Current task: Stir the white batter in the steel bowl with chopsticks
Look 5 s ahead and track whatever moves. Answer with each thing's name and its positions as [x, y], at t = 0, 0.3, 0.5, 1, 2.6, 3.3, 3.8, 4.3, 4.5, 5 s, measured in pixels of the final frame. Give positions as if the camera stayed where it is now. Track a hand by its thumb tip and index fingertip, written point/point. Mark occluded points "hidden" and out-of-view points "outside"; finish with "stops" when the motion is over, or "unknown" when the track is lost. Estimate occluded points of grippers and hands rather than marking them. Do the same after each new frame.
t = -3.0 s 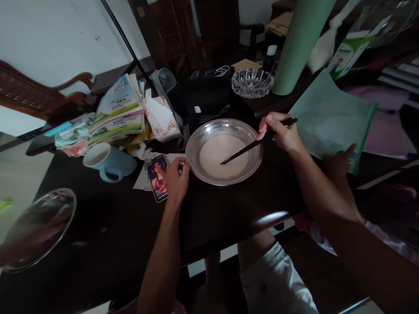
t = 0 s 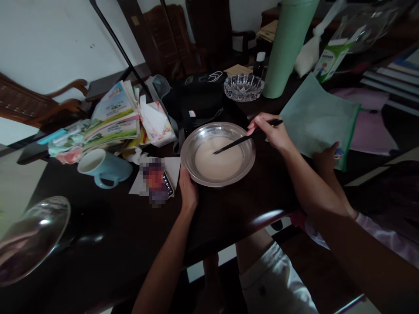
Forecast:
pair of black chopsticks: [248, 137] [248, 142] [253, 134] [255, 133] [250, 142] [259, 133] [253, 141] [246, 139] [258, 137] [249, 142]
right hand: [256, 117]/[249, 129] [256, 118]/[249, 131] [261, 112]/[254, 125] [262, 109]/[256, 123] [257, 116]/[251, 130] [266, 108]/[256, 124] [258, 115]/[251, 129] [254, 119]/[249, 130] [263, 110]/[254, 126] [257, 116]/[250, 130]

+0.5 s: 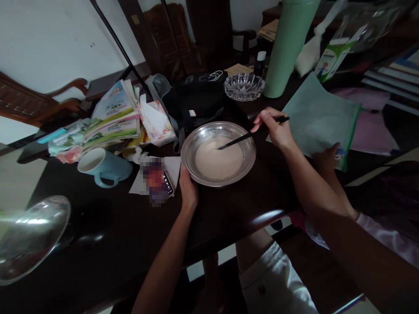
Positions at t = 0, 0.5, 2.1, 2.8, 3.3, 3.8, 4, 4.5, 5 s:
pair of black chopsticks: [253, 133] [256, 133] [250, 142] [259, 133] [253, 141] [246, 139] [258, 137] [250, 142] [247, 139]
right hand: [262, 112]/[254, 124] [263, 109]/[256, 123] [257, 116]/[252, 129] [266, 108]/[256, 123] [259, 114]/[251, 129] [254, 118]/[249, 130] [263, 109]/[254, 126] [257, 116]/[250, 129] [255, 118]/[249, 130]

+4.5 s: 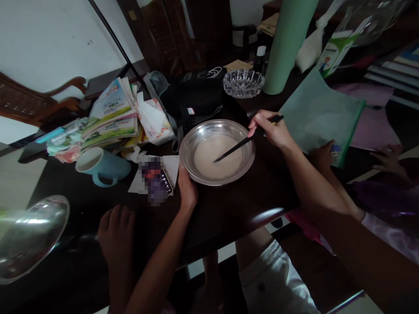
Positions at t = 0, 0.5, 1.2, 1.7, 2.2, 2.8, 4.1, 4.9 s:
pair of black chopsticks: [249, 140] [247, 137] [252, 139] [244, 139] [245, 136] [255, 134] [252, 138] [252, 137]

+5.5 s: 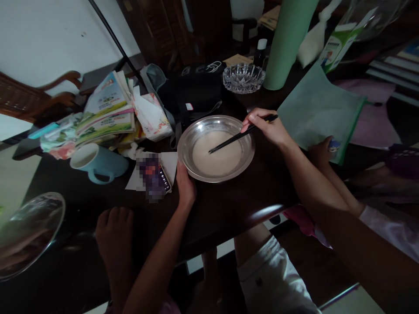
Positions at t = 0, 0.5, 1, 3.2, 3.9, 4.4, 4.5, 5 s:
pair of black chopsticks: [244, 133] [246, 131] [251, 131] [243, 134] [251, 135] [241, 137] [253, 129] [251, 135]
right hand: [249, 115]/[245, 124] [254, 110]/[247, 122] [258, 106]/[250, 120] [251, 114]/[245, 125] [256, 108]/[248, 123] [249, 116]/[244, 126] [258, 105]/[251, 121] [255, 109]/[249, 123]

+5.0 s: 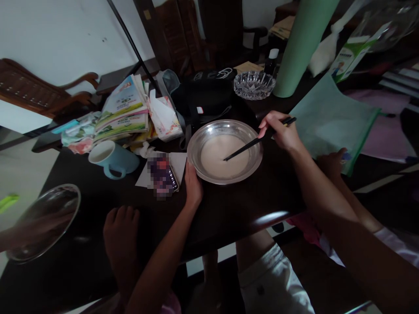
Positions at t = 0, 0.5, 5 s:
pair of black chopsticks: [260, 140] [251, 142] [252, 141]

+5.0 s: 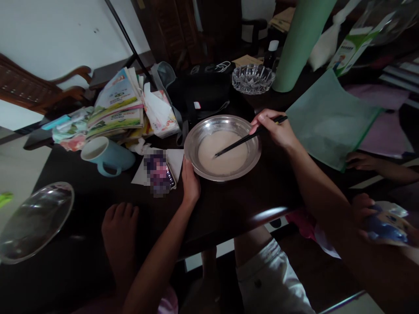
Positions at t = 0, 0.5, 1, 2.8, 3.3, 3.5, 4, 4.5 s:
pair of black chopsticks: [251, 137] [260, 132] [253, 138] [259, 134] [259, 135] [259, 134] [261, 135] [251, 138]
right hand: [260, 113]/[254, 124] [267, 108]/[257, 122] [262, 112]/[254, 124] [267, 107]/[258, 121] [267, 107]/[258, 123] [268, 107]/[259, 122] [267, 107]/[258, 123] [261, 113]/[255, 125]

